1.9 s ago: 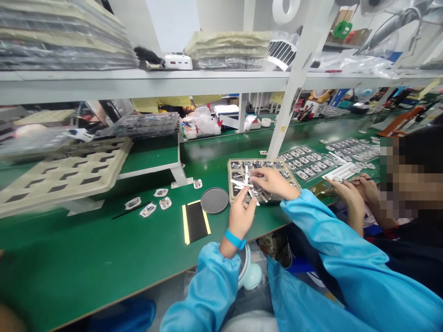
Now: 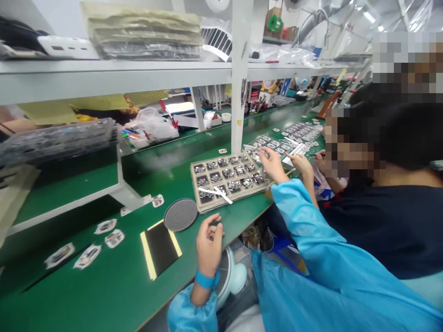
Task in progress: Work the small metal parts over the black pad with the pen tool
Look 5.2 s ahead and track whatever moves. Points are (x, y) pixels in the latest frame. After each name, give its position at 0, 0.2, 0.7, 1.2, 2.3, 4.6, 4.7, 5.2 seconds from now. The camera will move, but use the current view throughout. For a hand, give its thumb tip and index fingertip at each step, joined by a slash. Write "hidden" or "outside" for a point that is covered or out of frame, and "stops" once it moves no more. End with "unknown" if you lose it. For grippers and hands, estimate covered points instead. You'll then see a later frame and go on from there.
bunch of white paper strips: (259, 153) (262, 159) (268, 172) (266, 166) (271, 177) stops
small white and metal part: hidden hidden hidden hidden hidden outside outside (66, 292)
left hand: (220, 223)/(218, 216) (221, 223)/(218, 216) (221, 224)/(219, 216) (221, 223)/(218, 216) (222, 225)/(223, 219) outside outside (80, 242)/(72, 238)
right hand: (258, 153)/(256, 150) (267, 159)/(266, 157) (270, 158)/(269, 156) (267, 158)/(270, 157) (227, 186)/(232, 187) (235, 218)/(238, 216) (235, 218)/(238, 217) (234, 219)/(237, 220)

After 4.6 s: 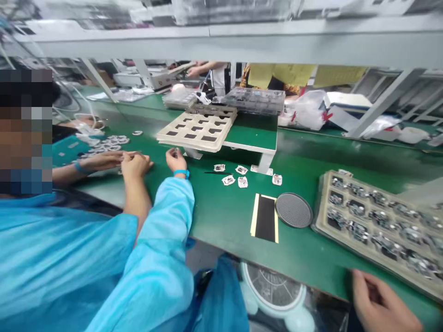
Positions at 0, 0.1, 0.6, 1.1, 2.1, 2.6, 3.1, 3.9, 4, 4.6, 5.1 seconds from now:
black pen tool: (217, 172) (217, 172) (217, 172) (217, 172) (217, 172) (217, 172) (217, 172) (317, 235) (333, 247) (308, 228) (286, 205)
black pad with yellow edges: (265, 219) (265, 219) (265, 219) (265, 219) (265, 219) (265, 219) (265, 219) (272, 219) (269, 215) (264, 217) (273, 229)
small white and metal part: (278, 180) (278, 180) (278, 180) (278, 180) (279, 179) (243, 222) (239, 219) stops
small white and metal part: (176, 152) (180, 159) (217, 187) stops
left hand: (182, 147)/(180, 146) (185, 153)/(185, 152) (233, 167)/(231, 161) unknown
right hand: (359, 274)/(360, 274) (359, 275)/(360, 275) (361, 276)/(359, 278) (361, 276)/(361, 278) (364, 281)/(360, 284) (354, 273)/(348, 275) (273, 230)/(270, 230) (320, 247)/(314, 251) (336, 247)/(328, 256) (314, 235)/(304, 234) (294, 214)/(293, 212)

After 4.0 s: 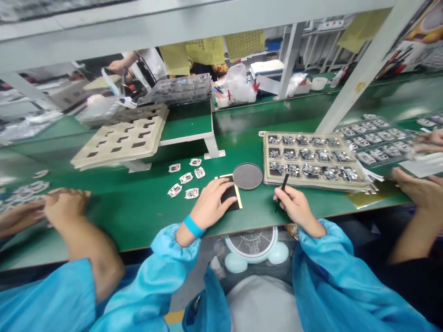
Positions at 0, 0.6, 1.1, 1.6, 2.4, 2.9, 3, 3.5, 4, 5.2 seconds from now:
black pen tool: (282, 192) (265, 187) (246, 177) (277, 188) (270, 183) (278, 191) (281, 188) (268, 202) (254, 182) (268, 181)
black pad with yellow edges: (228, 192) (228, 195) (235, 201) (239, 203) (239, 203) (243, 203) (252, 205) (248, 210) stops
small white and metal part: (201, 208) (201, 208) (201, 208) (204, 210) (231, 181) (237, 195) (243, 200) (236, 198) (226, 196) (230, 194)
left hand: (236, 197)/(237, 182) (234, 206)/(227, 184) (239, 216)/(235, 192) (205, 199)/(207, 189) (234, 191)/(234, 175) (241, 190)/(241, 188) (245, 194)/(246, 191) (237, 193)/(240, 192) (230, 190)/(229, 188) (231, 191)/(231, 187)
right hand: (274, 190)/(273, 200) (259, 190)/(255, 192) (245, 181)/(246, 180) (267, 183)/(266, 195) (258, 181)/(262, 180) (259, 187)/(259, 185) (262, 184)/(262, 182) (255, 197)/(256, 198) (238, 180)/(242, 179) (242, 182)/(244, 180)

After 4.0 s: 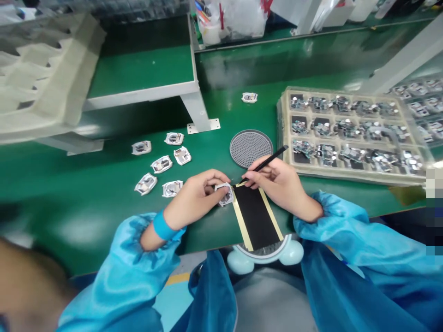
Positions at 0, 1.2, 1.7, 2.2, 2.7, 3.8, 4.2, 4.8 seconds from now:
black pen tool: (260, 166) (273, 172) (271, 177) (265, 181) (270, 181) (266, 177) (354, 139) (339, 129)
small white and metal part: (224, 194) (230, 191) (231, 189) (232, 189) (232, 189) (232, 188) (226, 178) (250, 188)
small silver metal insert: hidden hidden hidden hidden hidden hidden (326, 149) (318, 136)
left hand: (231, 188)/(229, 183) (232, 189)/(232, 181) (234, 188)/(235, 181) (234, 188)/(235, 180) (233, 187)/(237, 176) (232, 184)/(241, 176) (240, 184)/(236, 167) (260, 184)/(255, 179)
right hand: (246, 176)/(250, 171) (252, 179)/(257, 175) (247, 185)/(247, 180) (245, 188)/(243, 182) (249, 192)/(249, 183) (251, 189)/(255, 184) (326, 146)/(317, 152) (314, 138)/(313, 131)

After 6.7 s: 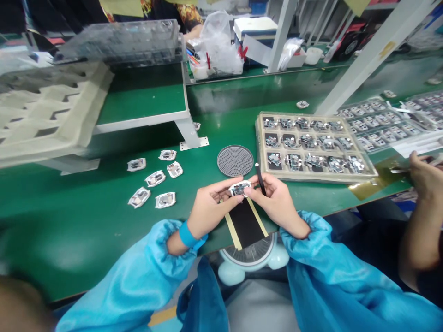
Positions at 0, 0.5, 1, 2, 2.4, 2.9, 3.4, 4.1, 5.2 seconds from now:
black pen tool: (261, 181) (260, 180) (265, 182) (244, 178) (240, 165) (241, 149) (235, 177) (281, 188) (247, 182)
small white and metal part: (240, 188) (240, 189) (240, 196) (215, 194) (207, 182) hidden hidden (134, 149) (134, 149)
small white and metal part: (197, 126) (197, 126) (197, 126) (197, 126) (197, 126) (197, 126) (169, 145) (230, 220) (212, 192)
small silver metal insert: (240, 189) (240, 188) (241, 192) (227, 184) (220, 173) hidden hidden hidden hidden
left hand: (244, 197)/(242, 178) (243, 191)/(242, 186) (240, 195)/(244, 190) (229, 186)/(233, 180) (220, 177)/(223, 174) (161, 137)/(156, 135) (184, 150)/(172, 149) (228, 229)/(234, 207) (222, 193)/(219, 190)
right hand: (243, 190)/(249, 183) (239, 191)/(245, 187) (253, 188)/(249, 185) (234, 183)/(235, 182) (227, 175)/(229, 173) (234, 155)/(234, 164) (239, 181)/(233, 181) (276, 179)/(267, 192) (232, 188)/(236, 184)

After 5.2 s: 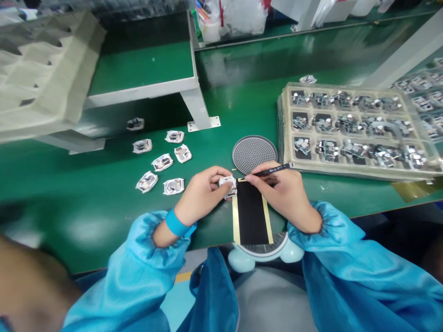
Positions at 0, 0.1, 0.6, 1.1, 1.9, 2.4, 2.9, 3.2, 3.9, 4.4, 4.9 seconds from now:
black pen tool: (267, 172) (265, 173) (270, 173) (279, 170) (298, 186) (290, 186) (285, 186) (281, 194) (285, 191) (288, 192) (287, 185)
small white and metal part: (228, 185) (228, 186) (226, 190) (224, 195) (229, 197) (228, 195) (231, 193) (230, 190) (235, 188) (229, 188) (235, 188)
left hand: (236, 183)/(233, 179) (236, 183)/(233, 179) (234, 184)/(232, 180) (235, 187)/(231, 178) (243, 184)/(239, 178) (244, 185)/(242, 179) (244, 185)/(244, 178) (244, 181)/(243, 175) (241, 177)/(244, 168) (238, 175)/(241, 167) (238, 175)/(240, 166)
right hand: (249, 178)/(252, 174) (248, 179)/(250, 174) (251, 177)/(254, 174) (259, 174)/(263, 170) (270, 187)/(276, 184) (263, 188)/(269, 185) (259, 189)/(261, 183) (257, 193)/(255, 188) (262, 191)/(263, 188) (264, 193)/(268, 189) (273, 192)/(279, 191)

